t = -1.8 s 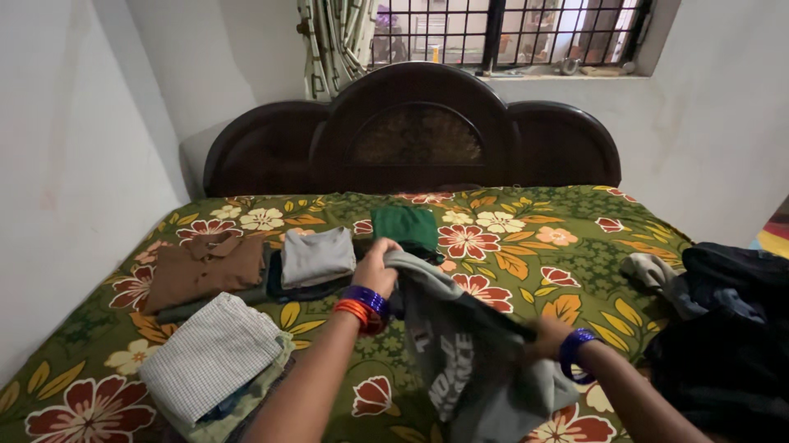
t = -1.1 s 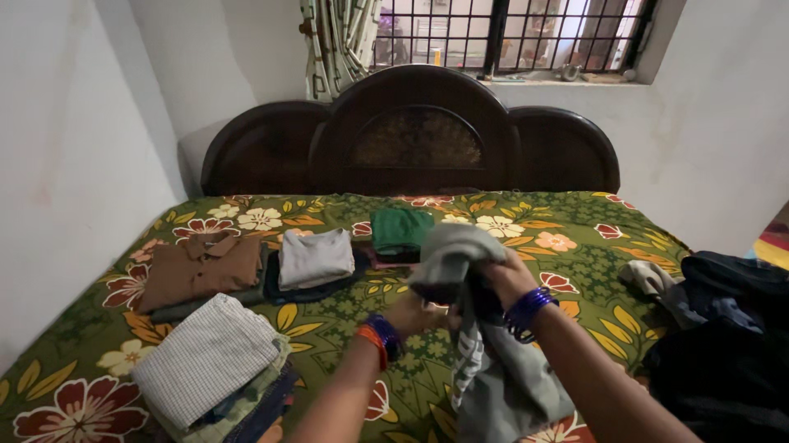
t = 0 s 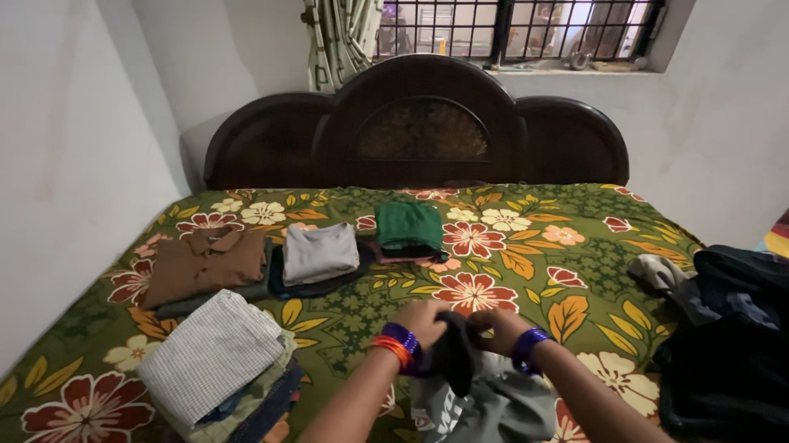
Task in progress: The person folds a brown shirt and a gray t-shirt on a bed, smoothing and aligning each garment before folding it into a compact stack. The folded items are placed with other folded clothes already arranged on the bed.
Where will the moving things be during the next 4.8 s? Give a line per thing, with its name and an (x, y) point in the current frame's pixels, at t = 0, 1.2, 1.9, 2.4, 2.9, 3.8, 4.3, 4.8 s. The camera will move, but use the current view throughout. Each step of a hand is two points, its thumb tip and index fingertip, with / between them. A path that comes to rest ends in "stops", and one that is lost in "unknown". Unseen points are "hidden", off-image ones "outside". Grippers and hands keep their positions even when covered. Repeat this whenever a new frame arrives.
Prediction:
gray and black t-shirt: (483, 391) (429, 344) (416, 345) (409, 300) (457, 345) (463, 355) (462, 352) (477, 338)
left hand: (446, 321)/(453, 309) (329, 295)/(334, 282) (389, 375)/(403, 374) (456, 357)/(440, 324) (539, 358)/(537, 353) (456, 428)/(458, 418) (474, 431)/(469, 418) (424, 382)/(416, 346)
right hand: (475, 345)/(467, 326) (528, 263)/(525, 260) (384, 253)/(380, 261) (450, 223)/(440, 229) (552, 273)/(555, 274) (539, 409)/(562, 374) (532, 416)/(522, 392) (583, 389)/(574, 383)

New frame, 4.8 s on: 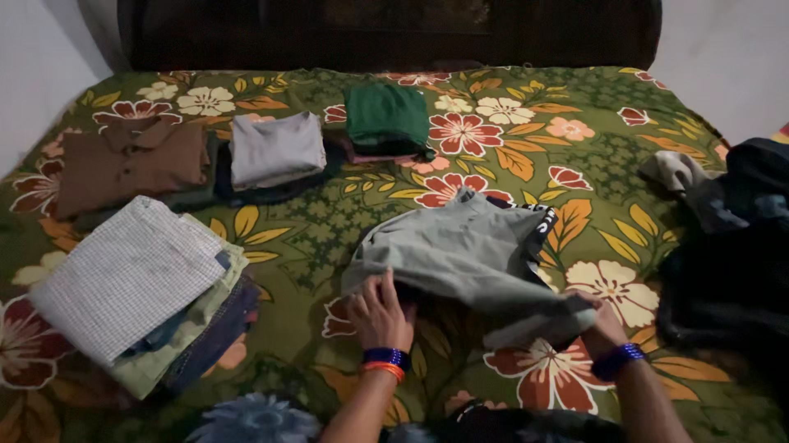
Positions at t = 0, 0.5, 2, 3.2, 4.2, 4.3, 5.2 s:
gray and black t-shirt: (459, 258) (452, 261) (451, 281) (448, 238) (450, 278) stops
left hand: (398, 308)/(389, 271) (445, 314)/(441, 300) (357, 353)/(365, 299) (346, 271)/(367, 250) (317, 353)/(333, 323) (326, 356)/(339, 332) (368, 292)/(351, 268)
right hand: (568, 307)/(559, 301) (488, 330)/(502, 289) (548, 348)/(546, 310) (541, 273)/(536, 250) (547, 365)/(549, 336) (549, 364)/(547, 343) (544, 300)/(564, 291)

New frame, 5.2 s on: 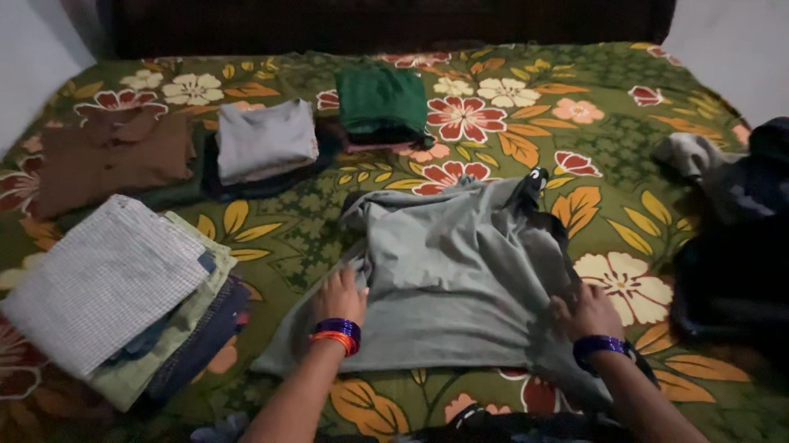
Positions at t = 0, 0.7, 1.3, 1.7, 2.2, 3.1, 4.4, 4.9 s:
left hand: (367, 291)/(348, 266) (346, 266)/(330, 264) (355, 273)/(340, 265) (320, 263)/(307, 247) (314, 269)/(315, 245) (436, 381)/(427, 323) (349, 353)/(350, 354) (319, 341)/(325, 336)
right hand: (557, 299)/(578, 289) (580, 272)/(586, 268) (559, 281)/(580, 252) (571, 297)/(569, 271) (585, 287)/(583, 266) (469, 364)/(474, 311) (568, 369)/(564, 366) (575, 385)/(573, 373)

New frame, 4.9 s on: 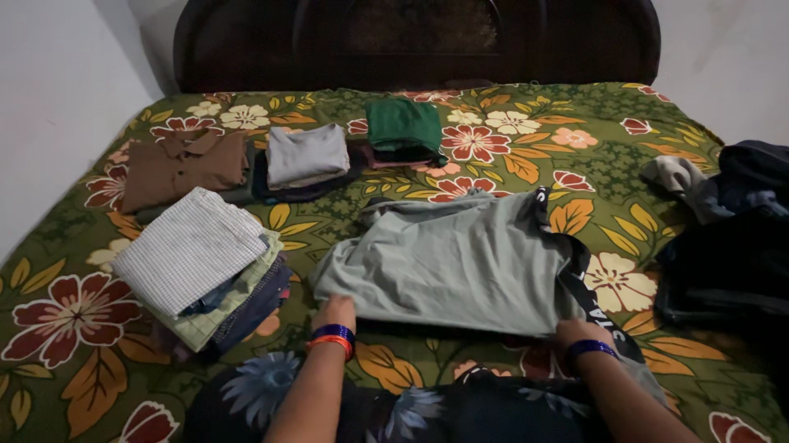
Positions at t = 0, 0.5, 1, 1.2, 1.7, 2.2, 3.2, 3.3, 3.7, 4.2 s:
gray and black t-shirt: (459, 266) (458, 268) (459, 265) (459, 266) (458, 269) (461, 263) (451, 253) (451, 249) (451, 248) (461, 251)
left hand: (345, 312)/(350, 310) (341, 318)/(342, 322) (336, 291)/(332, 294) (336, 302)/(335, 303) (328, 327)/(322, 320) (323, 289)/(323, 290) (300, 261)/(294, 260) (296, 260)/(289, 257) (302, 269)/(293, 263) (410, 318)/(419, 283)
right hand: (567, 350)/(566, 343) (568, 345)/(568, 339) (571, 350)/(569, 340) (573, 348)/(572, 342) (578, 345)/(578, 338) (604, 307)/(606, 305) (593, 250)/(597, 249) (596, 245)/(598, 245) (568, 237)/(570, 231) (531, 309)/(529, 270)

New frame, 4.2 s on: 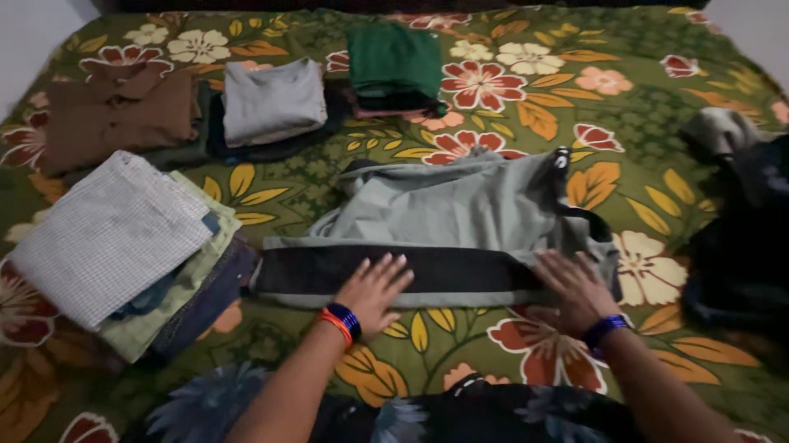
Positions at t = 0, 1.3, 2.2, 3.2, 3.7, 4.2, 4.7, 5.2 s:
gray and black t-shirt: (454, 234) (442, 237) (447, 234) (436, 240) (433, 232) (437, 237) stops
left hand: (392, 311)/(403, 271) (412, 311)/(416, 299) (541, 189)/(549, 184) (549, 226)/(551, 212) (533, 197)/(535, 178) (580, 295)/(577, 239) (568, 294)/(587, 249) (566, 303)/(599, 262)
right hand: (530, 304)/(531, 259) (553, 285)/(550, 277) (586, 225)/(595, 206) (622, 263)/(618, 253) (587, 278)/(590, 277) (594, 262)/(602, 252) (603, 281)/(594, 270) (614, 279)/(606, 288)

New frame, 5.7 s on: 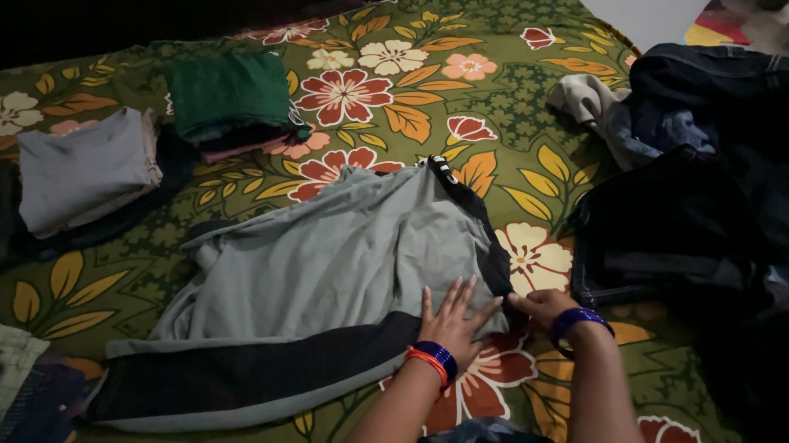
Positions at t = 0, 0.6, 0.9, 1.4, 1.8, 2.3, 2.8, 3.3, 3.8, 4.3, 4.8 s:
gray and black t-shirt: (327, 288) (328, 287) (327, 290) (330, 288) (329, 287) (347, 285) (345, 276) (344, 278) (343, 280) (355, 280) (366, 285)
left hand: (487, 344)/(500, 296) (499, 305)/(498, 269) (503, 298)/(503, 264) (510, 306)/(509, 270) (507, 307)/(506, 270) (427, 320)/(408, 291) (405, 311)/(392, 304) (367, 311)/(352, 290) (399, 353)/(411, 319) (322, 374)/(335, 341) (267, 380)/(278, 348)
right hand: (513, 301)/(526, 317) (509, 285)/(519, 295) (517, 285)/(522, 292) (540, 312)/(543, 310) (522, 319)/(532, 318) (506, 299)/(526, 299) (518, 285)/(526, 277) (515, 287)/(530, 282) (433, 359)/(426, 303) (491, 325)/(478, 307) (519, 326)/(520, 317)

